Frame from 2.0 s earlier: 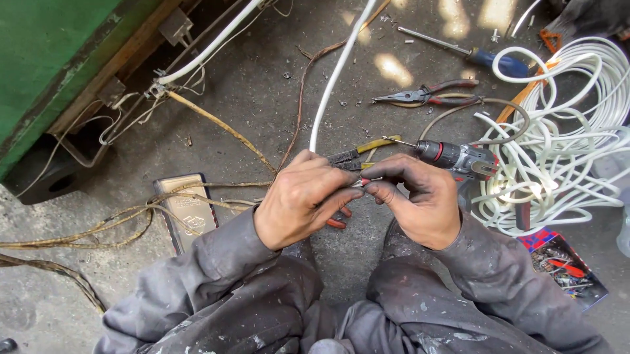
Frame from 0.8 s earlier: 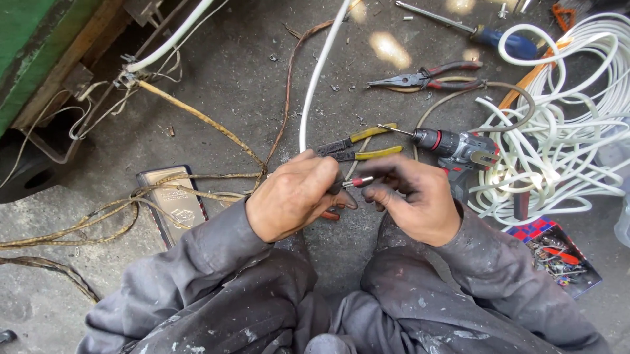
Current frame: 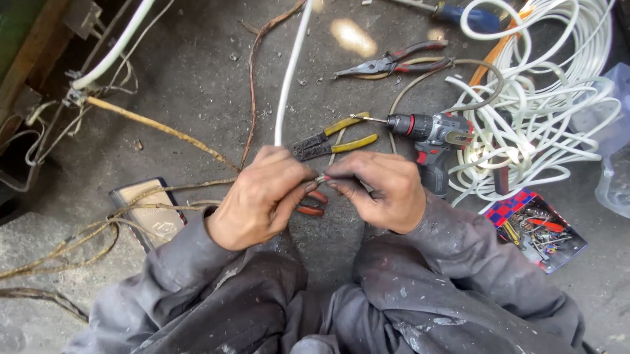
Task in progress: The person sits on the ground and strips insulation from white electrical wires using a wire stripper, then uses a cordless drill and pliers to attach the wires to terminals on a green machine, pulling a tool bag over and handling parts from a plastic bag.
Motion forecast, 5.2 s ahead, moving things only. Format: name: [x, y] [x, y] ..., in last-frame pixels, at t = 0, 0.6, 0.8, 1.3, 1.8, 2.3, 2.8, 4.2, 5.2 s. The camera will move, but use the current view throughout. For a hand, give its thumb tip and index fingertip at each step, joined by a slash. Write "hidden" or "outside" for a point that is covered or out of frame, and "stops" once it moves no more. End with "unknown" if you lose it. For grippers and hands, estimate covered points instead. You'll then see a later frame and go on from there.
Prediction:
red-handled ferrule crimper: [501, 175] [501, 175] [501, 175] [501, 175] [501, 175] [501, 175] [543, 147] [346, 174] [350, 169]
coil of white wire: [532, 103] [532, 103] [532, 103] [532, 103] [532, 103] [591, 79] [612, 82] [518, 109] [518, 109]
length of white wire: [290, 69] [234, 87] [235, 83] [257, 27] [262, 3] outside outside [257, 35] [291, 65]
yellow braided wire: [192, 206] [164, 198] [156, 196] [145, 209] hidden hidden hidden [151, 221] [203, 190]
small red wire ferrule: [322, 179] [278, 131] [275, 125] [259, 138] [245, 126] [278, 112] [270, 113] [302, 157] [306, 165]
left hand: [308, 190]/[310, 178] [264, 154]/[259, 144] [262, 147]/[255, 134] [250, 154]/[248, 150] [240, 138]/[238, 144] [274, 121]/[272, 126] [267, 119]/[266, 124] [296, 171]/[298, 150] [307, 172]/[307, 168]
right hand: [336, 181]/[333, 167] [337, 180]/[323, 156] [294, 231]/[280, 189] [445, 83]/[450, 69] [554, 173]/[561, 169] [513, 112]/[523, 100] [541, 137]/[583, 129] [351, 215]/[328, 165] [344, 196]/[338, 150]

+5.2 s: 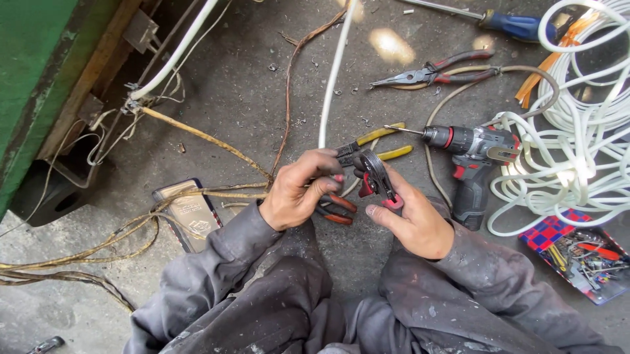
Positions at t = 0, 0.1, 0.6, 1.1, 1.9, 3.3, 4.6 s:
red-handled ferrule crimper: [378, 181] [382, 179] [375, 178] [371, 172] [376, 173] [368, 163] [417, 161]
length of white wire: [333, 76] [327, 75] [323, 88] [319, 91] [320, 70] [316, 88] [352, 50]
yellow braided wire: [234, 196] [234, 198] [239, 201] [226, 201] [221, 203] [207, 204] [201, 235]
small red wire ferrule: [338, 178] [340, 168] [353, 165] [351, 163] hidden hidden [354, 189]
left hand: [338, 185]/[338, 182] [332, 177]/[336, 155] [349, 177]/[337, 172] [345, 175]/[336, 166] [347, 166]/[337, 156] [341, 164]/[334, 152] [355, 201]/[349, 190]
right hand: [371, 210]/[369, 162] [375, 207]/[370, 163] [367, 209]/[366, 161] [364, 203]/[361, 156] [346, 190]/[360, 159] [348, 179]/[355, 162] [395, 221]/[415, 158]

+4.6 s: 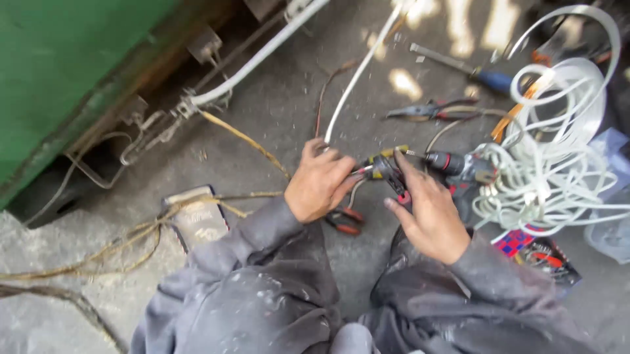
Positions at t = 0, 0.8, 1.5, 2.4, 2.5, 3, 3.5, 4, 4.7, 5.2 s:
red-handled ferrule crimper: [396, 179] [375, 154] [378, 140] stops
red-handled needle-nose pliers: [431, 110] [431, 110] [431, 110] [431, 110] [436, 107] [339, 188] [323, 188] [331, 193] [324, 190] [321, 191]
length of white wire: [360, 71] [266, 73] [246, 98] [293, 96] [286, 92] [295, 85] [290, 93] [286, 95] [300, 101] [302, 101]
yellow braided wire: [231, 208] [206, 223] [121, 229] [202, 210] [194, 213] [185, 221] [186, 223] [189, 218] [193, 224] [191, 226]
small red wire ferrule: [358, 172] [288, 176] [211, 181] [283, 168] [280, 168] [275, 178] [273, 189] [276, 194] hidden hidden
left hand: [359, 182]/[355, 172] [176, 164]/[164, 161] [211, 188]/[216, 172] [278, 175]/[284, 164] [276, 179]/[283, 168] [274, 188]/[279, 177] [272, 197]/[276, 188] [275, 200]/[275, 191] [276, 200]/[279, 195] [272, 197]/[272, 192]
right hand: [389, 203]/[401, 153] [344, 169]/[327, 139] [309, 117]/[296, 101] [434, 131]/[432, 97] [441, 133]/[453, 102] [341, 213]/[334, 180] [343, 208]/[325, 161] [348, 205]/[339, 179] [350, 195]/[326, 162] [341, 199]/[328, 178]

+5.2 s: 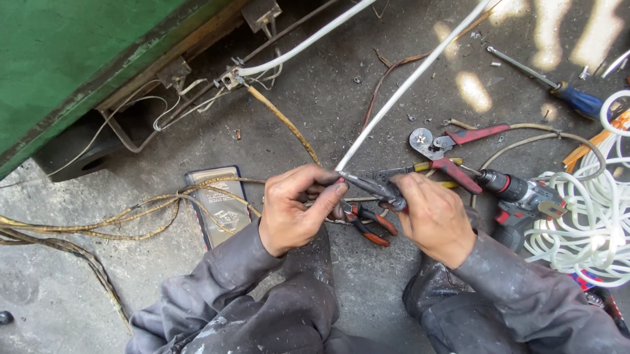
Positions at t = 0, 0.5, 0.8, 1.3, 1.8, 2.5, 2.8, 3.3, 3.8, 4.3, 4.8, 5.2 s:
red-handled needle-nose pliers: [386, 192] [385, 193] [381, 190] [381, 190] [377, 179] [420, 115] [414, 115] stops
grey and red cordless drill: [525, 200] [525, 200] [525, 200] [525, 200] [525, 200] [525, 200] [525, 200] [534, 195] [488, 144] [326, 217] [298, 253] [291, 263]
length of white wire: [406, 85] [399, 90] [391, 85] [394, 86] [385, 61] [284, 68] [291, 58] [306, 11] [340, 25] [304, 72] stops
yellow braided wire: [244, 203] [240, 205] [241, 201] [243, 204] [229, 211] [225, 185] [231, 187] [194, 172] [252, 165] [226, 207] stops
small red wire ferrule: hidden hidden hidden hidden [273, 195] [232, 100] [217, 66] [144, 69] [207, 101] [198, 194] stops
left hand: [339, 189]/[340, 183] [338, 192]/[337, 187] [335, 199]/[338, 188] [335, 199]/[333, 191] [332, 186]/[331, 173] [230, 93]/[232, 76] [233, 114]/[212, 78] [200, 111]/[194, 86] [258, 135]/[254, 109] [311, 198]/[306, 156] [306, 224]/[313, 179] [302, 226]/[313, 188]
right hand: [406, 205]/[397, 179] [413, 206]/[397, 175] [408, 197]/[386, 168] [409, 196]/[387, 167] [387, 192]/[382, 158] [431, 142]/[423, 111] [452, 211]/[468, 199] [510, 222]/[538, 221] [484, 171]/[470, 157] [356, 227]/[351, 202] [336, 270]/[328, 222] [335, 274]/[324, 231]

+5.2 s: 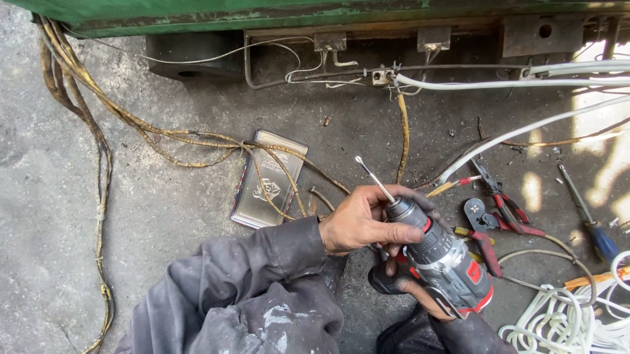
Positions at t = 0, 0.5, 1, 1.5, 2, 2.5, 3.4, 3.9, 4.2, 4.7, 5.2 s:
grey and red cordless drill: [443, 264] [445, 250] [413, 254] [402, 233] [394, 217] [384, 189] [385, 193] [384, 196] [382, 199] [382, 203] [382, 205]
length of white wire: [522, 130] [522, 130] [522, 130] [517, 108] [490, 90] [487, 99] [484, 92] [487, 90] [489, 88] [494, 83] [499, 84]
yellow braided wire: [330, 179] [330, 179] [330, 179] [385, 161] [346, 129] [386, 161] [389, 151] [390, 150] stops
small red wire ferrule: [467, 180] [467, 180] [467, 180] [442, 118] [407, 69] [430, 103] [433, 88] [435, 86] [438, 86] [441, 82] [443, 82]
left hand: [414, 233]/[429, 206] [402, 212]/[413, 200] [397, 221]/[406, 211] [393, 173]/[384, 139] [373, 143]/[368, 138] [387, 169]/[380, 158] [389, 162]/[382, 151] stops
right hand: [386, 286]/[394, 244] [394, 268]/[409, 238] [388, 271]/[410, 224] [411, 246]/[399, 233] [407, 236]/[393, 220] [404, 211]/[386, 192] [404, 209]/[386, 184] stops

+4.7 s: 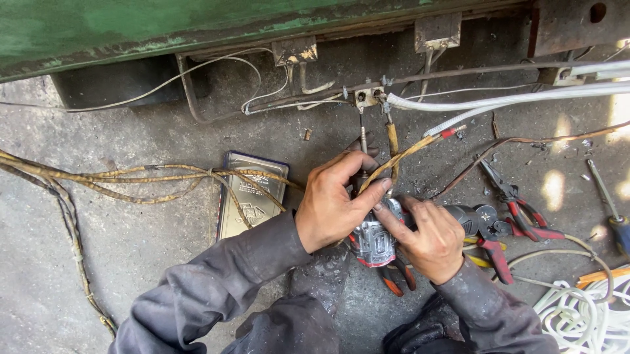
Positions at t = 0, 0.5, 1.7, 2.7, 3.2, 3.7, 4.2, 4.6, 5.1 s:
grey and red cordless drill: [375, 234] [375, 231] [406, 263] [410, 246] stops
length of white wire: [522, 99] [527, 101] [565, 97] outside [564, 85] [529, 89] [477, 87] [555, 79] outside
yellow braided wire: [386, 166] [386, 164] [377, 158] [353, 169] [254, 181] [253, 192] [246, 190] [246, 185] [249, 165]
small red wire ferrule: [450, 132] [450, 131] [449, 121] [392, 116] hidden hidden hidden hidden hidden
left hand: [386, 184]/[376, 170] [387, 185]/[375, 171] [378, 173]/[366, 171] [356, 203]/[356, 146] [328, 83]/[326, 69] [334, 90]/[322, 79] [340, 85]/[334, 74] [342, 87]/[337, 73] [355, 72]/[370, 45]
right hand: [400, 221]/[376, 205] [401, 223]/[376, 205] [434, 258]/[402, 252] [411, 141]/[420, 125] [382, 74]/[384, 59] [367, 96]/[372, 78] [437, 103]/[455, 53] [385, 86]/[380, 76] [399, 72]/[392, 51]

